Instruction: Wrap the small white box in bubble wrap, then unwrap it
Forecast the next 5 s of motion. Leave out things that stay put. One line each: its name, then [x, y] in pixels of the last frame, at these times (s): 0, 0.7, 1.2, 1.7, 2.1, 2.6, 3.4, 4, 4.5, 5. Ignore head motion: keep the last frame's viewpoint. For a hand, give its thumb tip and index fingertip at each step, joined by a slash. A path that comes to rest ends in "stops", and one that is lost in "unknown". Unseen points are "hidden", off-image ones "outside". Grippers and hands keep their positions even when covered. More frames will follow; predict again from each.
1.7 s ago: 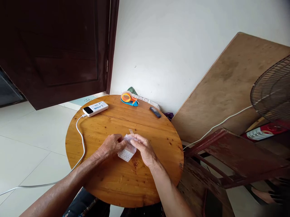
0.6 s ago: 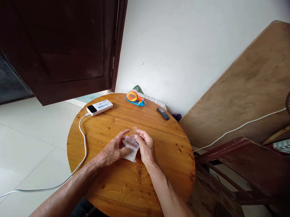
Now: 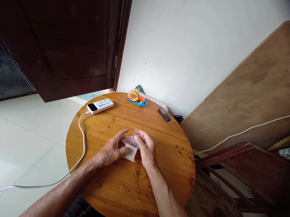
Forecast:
small white box: [130, 152] [130, 151] [129, 148] [125, 146] [129, 146] [128, 144] [128, 145] [127, 145] [128, 146] [131, 148]
pinkish bubble wrap sheet: [130, 148] [130, 148] [129, 147] [125, 145] [128, 146] [127, 144] [127, 144] [127, 145] [128, 146] [132, 144]
left hand: [130, 148]/[129, 131] [130, 148]/[130, 131] [129, 144]/[129, 131] [127, 140]/[127, 132] [129, 143]/[128, 130] [127, 142]/[128, 130] [128, 141]/[127, 130] [123, 136]/[122, 127] [125, 142]/[125, 129] [126, 152]/[129, 129]
right hand: [135, 135]/[136, 131] [137, 131]/[136, 135] [134, 138]/[132, 140] [130, 149]/[125, 147] [134, 147]/[135, 130] [131, 149]/[128, 140] [130, 149]/[131, 149] [133, 149]/[131, 140] [135, 140]/[133, 143] [141, 128]/[138, 130]

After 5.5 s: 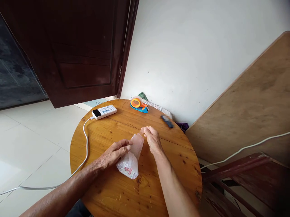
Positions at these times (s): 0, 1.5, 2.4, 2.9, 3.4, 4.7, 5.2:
small white box: hidden [128, 162] [128, 158] [128, 158] [161, 154] [171, 156] [171, 156]
pinkish bubble wrap sheet: [131, 157] [133, 154] [132, 151] [131, 164] [131, 164] [131, 164] [133, 160]
left hand: [131, 148]/[133, 144] [127, 148]/[124, 147] [123, 150]/[123, 133] [119, 165]/[124, 151] [129, 179]/[132, 147] [135, 173]/[134, 145] [134, 173]/[134, 147]
right hand: [145, 126]/[143, 131] [148, 139]/[148, 145] [141, 159]/[138, 146] [140, 172]/[137, 169] [162, 158]/[163, 147] [143, 143]/[142, 138] [147, 138]/[149, 131]

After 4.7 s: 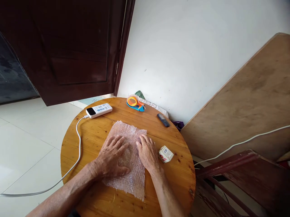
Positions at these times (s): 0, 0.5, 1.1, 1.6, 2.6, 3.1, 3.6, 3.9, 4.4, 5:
small white box: [165, 154] [165, 154] [165, 154] [165, 154] [163, 153] [162, 153] [135, 145] [131, 151] [126, 153] [124, 153]
pinkish bubble wrap sheet: [127, 159] [127, 159] [121, 162] [115, 160] [119, 151] [119, 153] [120, 151] [119, 154] stops
left hand: [129, 171]/[129, 144] [129, 172]/[129, 146] [131, 169]/[129, 152] [132, 169]/[133, 147] [126, 172]/[131, 149] [127, 168]/[135, 154] [122, 166]/[131, 152] [118, 176]/[121, 148] [120, 178]/[120, 144] [113, 178]/[119, 152]
right hand: [139, 141]/[137, 136] [142, 136]/[145, 129] [130, 154]/[127, 154] [128, 145]/[123, 135] [147, 148]/[144, 141] [160, 152]/[160, 146] [132, 142]/[130, 142] [129, 156]/[131, 144] [125, 158]/[126, 148] [126, 160]/[127, 150]

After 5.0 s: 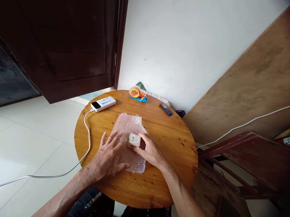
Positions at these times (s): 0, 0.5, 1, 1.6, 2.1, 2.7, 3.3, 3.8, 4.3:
pinkish bubble wrap sheet: [130, 142] [130, 142] [135, 134] [136, 133] [137, 137] [136, 137] [132, 137] [132, 136] [134, 138]
left hand: [126, 163]/[128, 141] [116, 159]/[119, 164] [125, 135]/[125, 136] [132, 137]/[130, 139] [131, 138]/[129, 142] [129, 138]/[132, 135] [137, 147]/[140, 148] stops
right hand: [136, 148]/[135, 139] [139, 148]/[139, 134] [140, 152]/[141, 137] [142, 141]/[143, 144] [143, 141]/[143, 144] [142, 140]/[143, 143] [150, 151]/[145, 150] unknown

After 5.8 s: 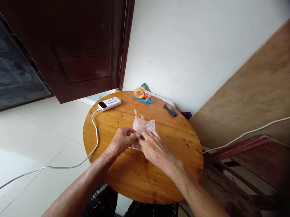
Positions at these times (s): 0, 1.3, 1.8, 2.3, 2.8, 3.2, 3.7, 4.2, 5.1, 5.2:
left hand: [136, 134]/[136, 135] [140, 145]/[139, 143] [142, 143]/[139, 144] [139, 146]/[141, 134] [137, 145]/[140, 132] [136, 147]/[147, 134] [139, 149]/[147, 143] [138, 150]/[149, 142] stops
right hand: [142, 142]/[137, 142] [151, 141]/[153, 133] [146, 140]/[147, 132] [145, 146]/[140, 134] [149, 142]/[146, 130] [149, 134]/[144, 125] [145, 123]/[147, 119] [143, 123]/[143, 117] [144, 121]/[145, 116] [144, 121]/[145, 115]

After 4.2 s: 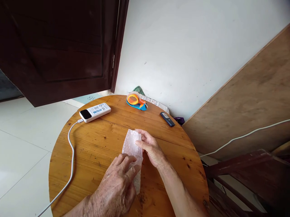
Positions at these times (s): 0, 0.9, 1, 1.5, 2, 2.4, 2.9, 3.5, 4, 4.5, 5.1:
small white box: hidden hidden hidden hidden hidden hidden hidden [127, 174] [127, 175] [130, 168] [130, 164]
pinkish bubble wrap sheet: [133, 157] [134, 157] [133, 157] [133, 156] [132, 165] [133, 173] [131, 177] [129, 165] [129, 167] [131, 163] [130, 161]
left hand: [128, 182]/[143, 169] [126, 183]/[142, 165] [126, 182]/[141, 164] [128, 178]/[139, 167] [125, 170]/[125, 160] [125, 169]/[131, 157] [126, 179]/[134, 163] [126, 159]/[124, 151] [126, 156]/[126, 139] [126, 166]/[127, 138] [129, 162]/[127, 138]
right hand: [136, 140]/[136, 131] [137, 136]/[138, 128] [137, 136]/[138, 127] [138, 135]/[139, 125] [141, 157]/[142, 143] [136, 183]/[137, 166] [136, 185]/[137, 168] [135, 154]/[135, 143] [133, 164]/[134, 143] [131, 168]/[135, 141] [134, 143]/[135, 136]

